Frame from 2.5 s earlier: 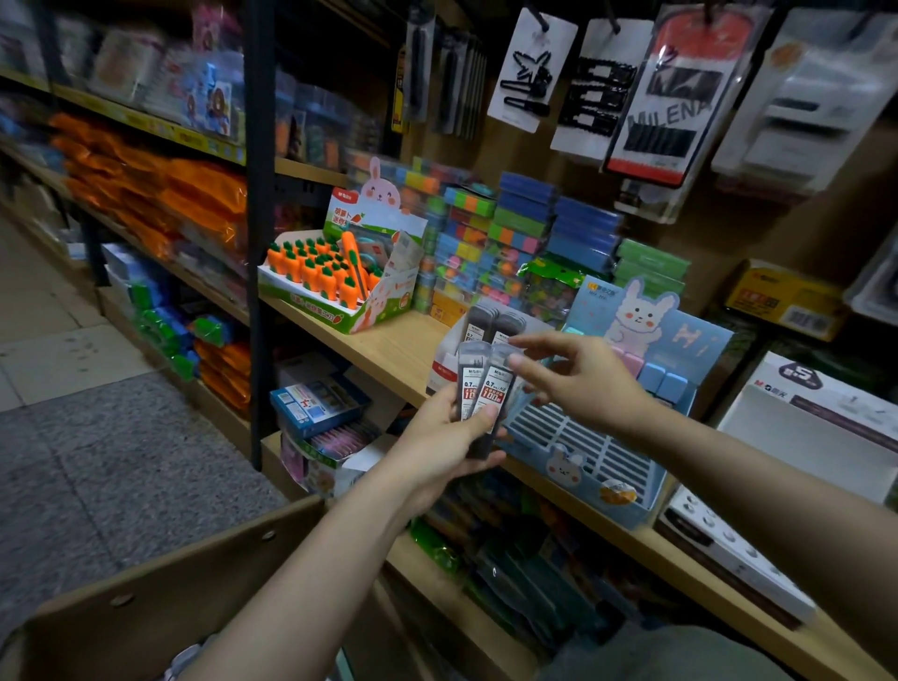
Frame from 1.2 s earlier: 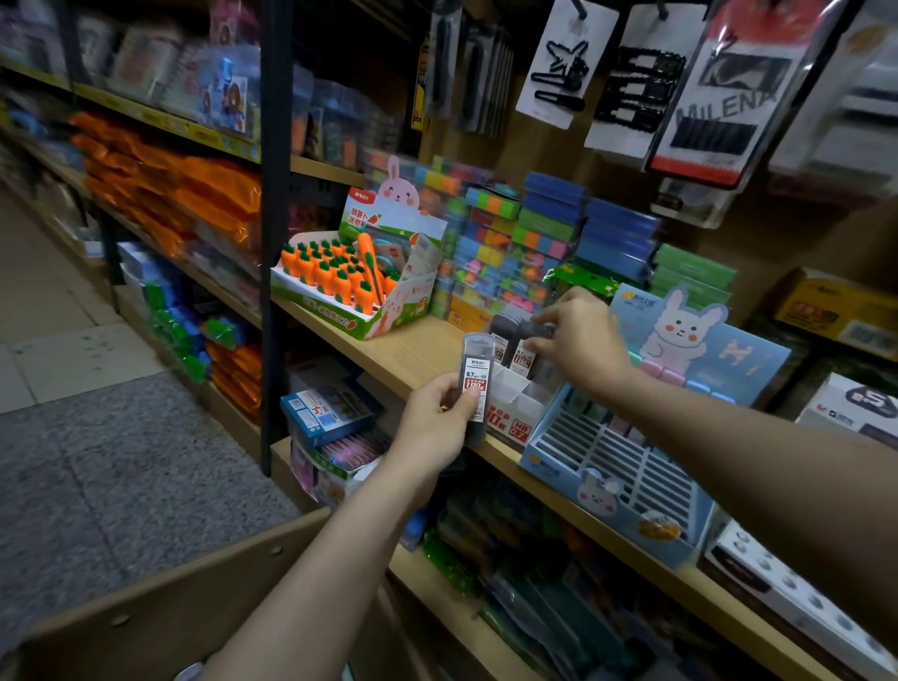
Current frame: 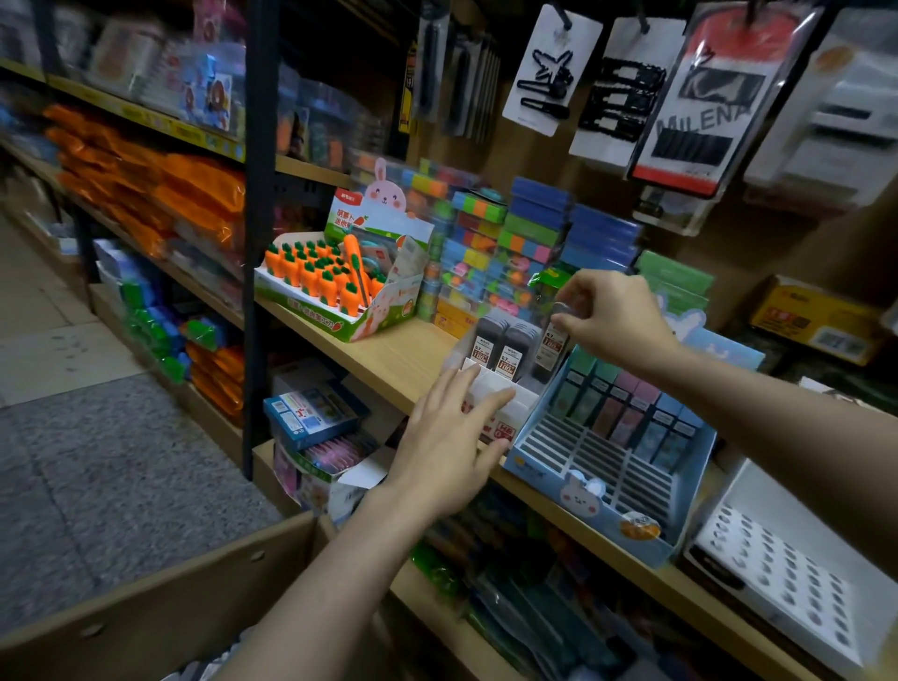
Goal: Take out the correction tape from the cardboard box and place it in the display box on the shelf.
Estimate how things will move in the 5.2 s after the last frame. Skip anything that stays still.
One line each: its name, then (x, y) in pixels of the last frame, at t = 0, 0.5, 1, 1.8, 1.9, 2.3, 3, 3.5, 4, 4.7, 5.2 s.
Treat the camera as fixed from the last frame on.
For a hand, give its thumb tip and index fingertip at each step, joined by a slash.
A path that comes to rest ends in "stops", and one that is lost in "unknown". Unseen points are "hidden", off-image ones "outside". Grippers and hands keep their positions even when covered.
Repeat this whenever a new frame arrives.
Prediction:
gray case with white label: (551, 345) (539, 363) hidden hidden hidden hidden hidden hidden hidden hidden hidden
slim mint green case: hidden hidden hidden hidden hidden hidden (303, 650) (309, 675) outside outside outside
left hand: (508, 432)/(511, 379) (490, 426)/(505, 387) (456, 461)/(478, 424) outside outside outside outside outside outside outside outside
right hand: (554, 312)/(560, 301) (536, 336)/(548, 336) (512, 353)/(506, 349) outside outside (286, 675)/(293, 639) outside/(281, 671) outside/(295, 672) outside/(309, 660) (236, 661)/(236, 634) (235, 672)/(223, 618)

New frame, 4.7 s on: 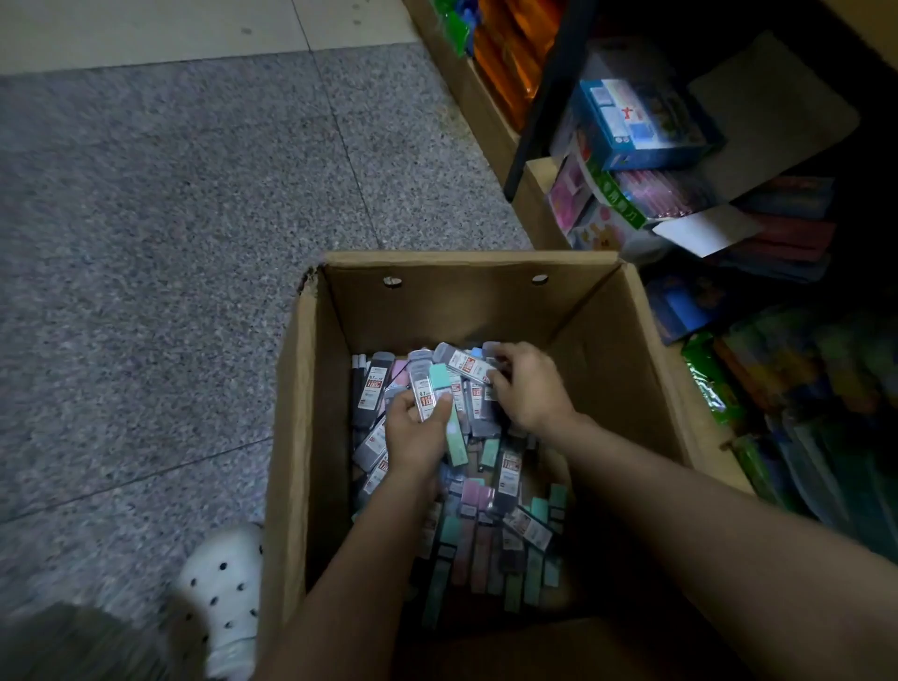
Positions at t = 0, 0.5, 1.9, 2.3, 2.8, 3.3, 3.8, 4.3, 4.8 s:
gray case with white label: (422, 389) (424, 382) outside outside outside outside outside outside outside
slim mint green case: (449, 414) (448, 406) outside outside outside hidden hidden hidden outside
gray case with white label: (467, 365) (483, 370) hidden outside hidden hidden hidden hidden hidden
left hand: (446, 397)/(435, 395) (447, 387)/(440, 385) outside outside unknown
right hand: (493, 368)/(492, 344) (491, 376)/(486, 326) unknown

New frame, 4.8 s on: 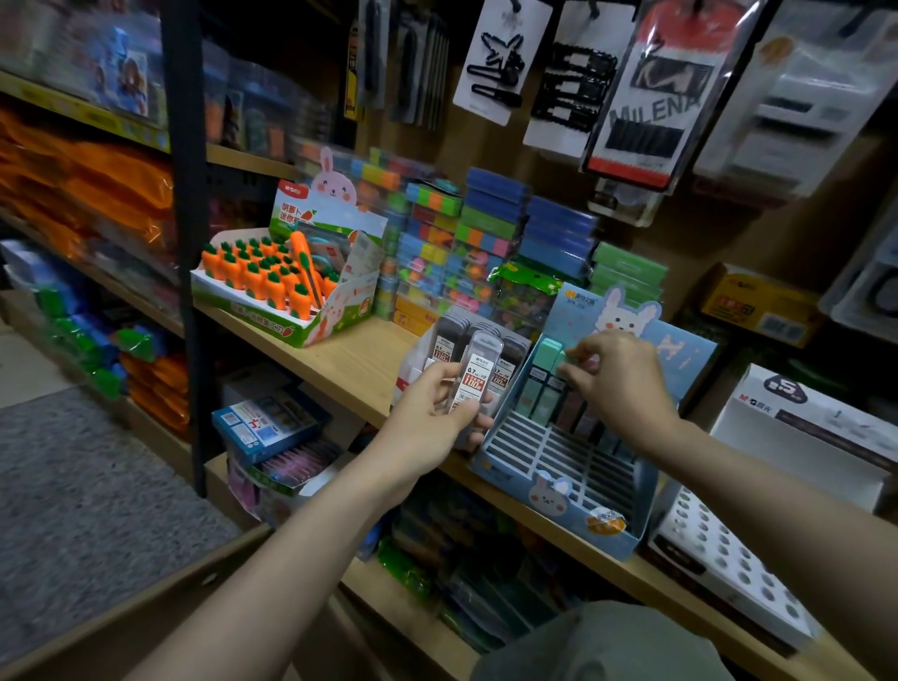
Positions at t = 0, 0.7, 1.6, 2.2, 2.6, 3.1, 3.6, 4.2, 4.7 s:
gray case with white label: (476, 378) (487, 352) (503, 366) stops
left hand: (474, 400)/(479, 374) (462, 368)/(463, 355) (460, 398)/(439, 374) (419, 423)/(412, 407) outside/(257, 677) outside outside outside outside
right hand: (561, 364)/(571, 357) (511, 323)/(509, 306) (500, 350)/(507, 330) (481, 409)/(480, 405) (327, 626)/(315, 623) outside outside outside outside

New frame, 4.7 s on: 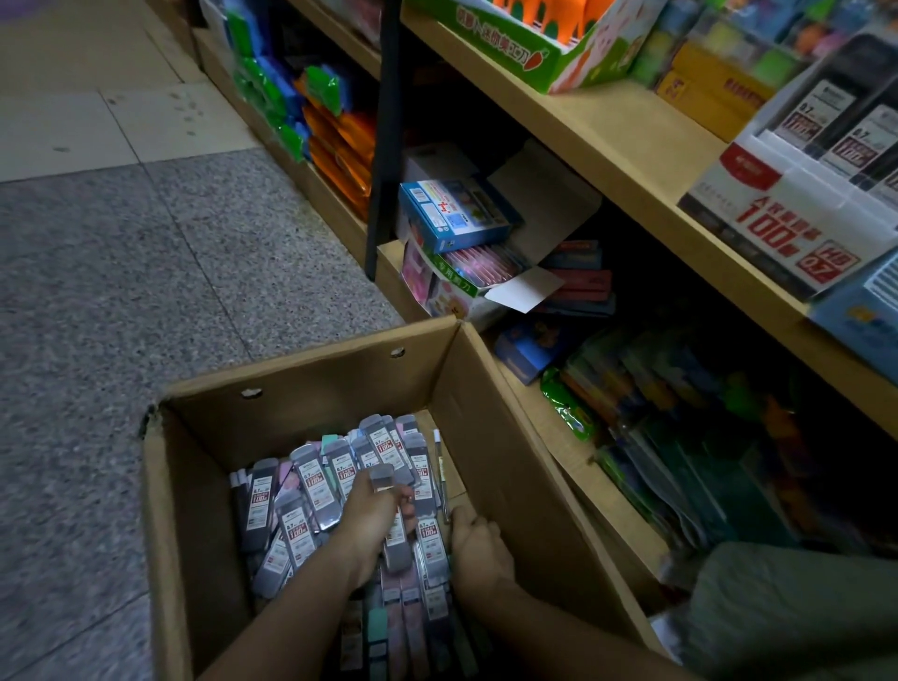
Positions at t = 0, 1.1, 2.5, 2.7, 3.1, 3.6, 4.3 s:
gray case with white label: (393, 524) outside outside outside outside outside outside
left hand: (398, 491)/(401, 482) outside outside outside outside outside outside
right hand: (461, 538)/(455, 512) outside outside outside outside outside outside

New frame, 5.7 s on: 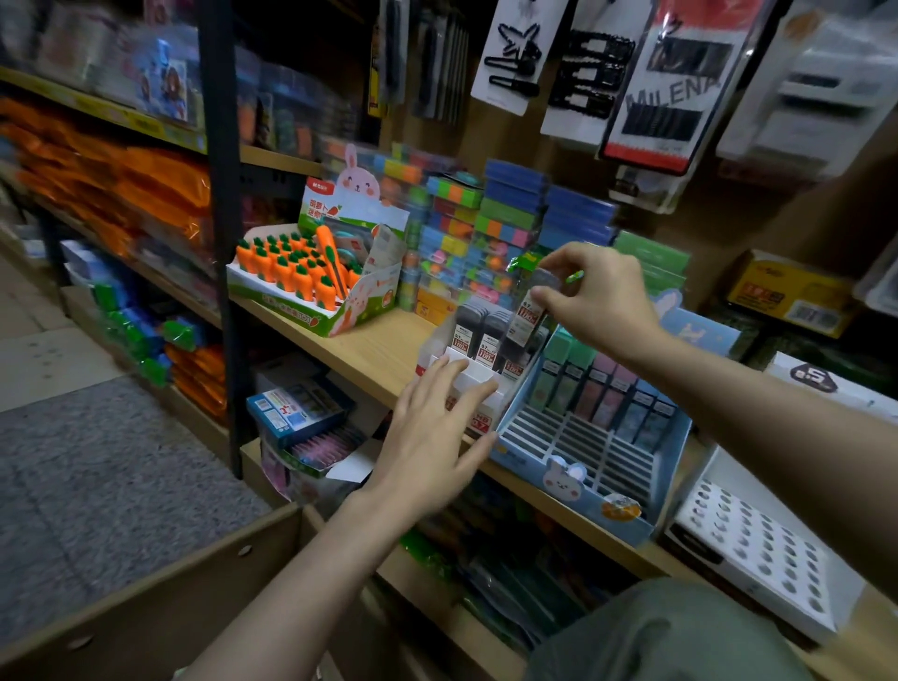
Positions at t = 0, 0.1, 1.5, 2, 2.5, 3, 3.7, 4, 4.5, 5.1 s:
gray case with white label: (528, 315) (517, 318) (519, 355) stops
gray case with white label: hidden hidden outside outside outside outside outside outside outside (283, 500)
slim mint green case: hidden hidden outside outside outside outside outside outside outside (305, 520)
slim pink case: hidden hidden outside outside outside outside outside outside outside (345, 511)
left hand: (495, 427)/(493, 375) (488, 421)/(484, 373) outside outside outside outside outside outside outside (309, 512)/(298, 490)
right hand: (534, 286)/(539, 269) (522, 286)/(526, 268) (294, 639)/(289, 627) outside outside outside outside outside outside (342, 492)/(351, 457)

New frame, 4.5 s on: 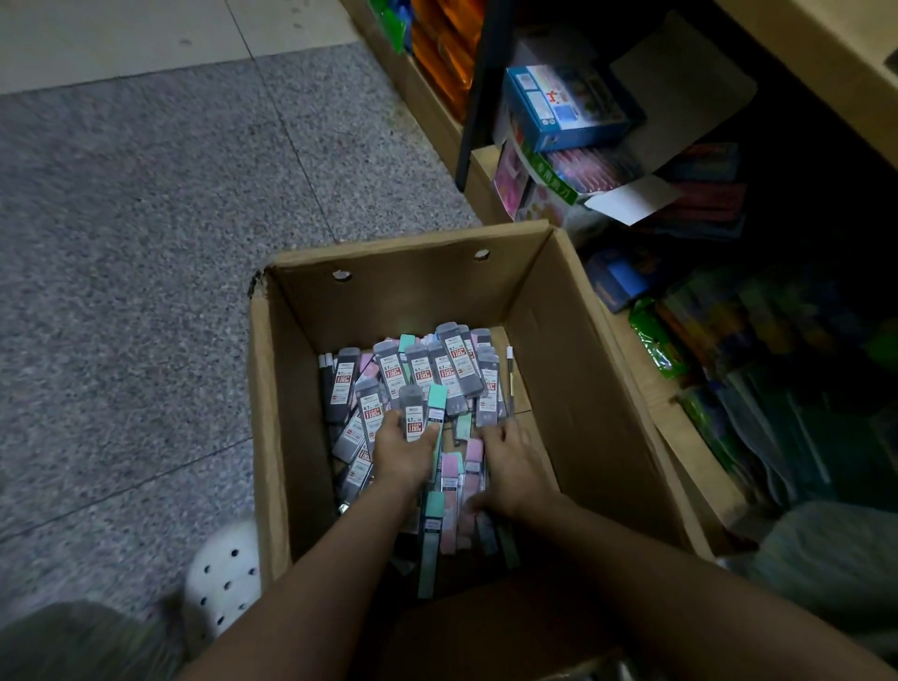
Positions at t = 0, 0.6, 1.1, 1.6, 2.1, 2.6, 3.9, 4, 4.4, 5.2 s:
gray case with white label: (413, 420) (614, 180) outside outside outside outside outside outside outside hidden
slim mint green case: (435, 428) (619, 227) outside outside outside outside outside outside outside outside
slim pink case: (470, 489) (689, 235) hidden outside outside outside outside stops
left hand: (434, 424)/(426, 415) (613, 223)/(596, 191) outside outside outside outside outside outside outside outside
right hand: (462, 503)/(472, 433) (705, 202)/(744, 144) unknown

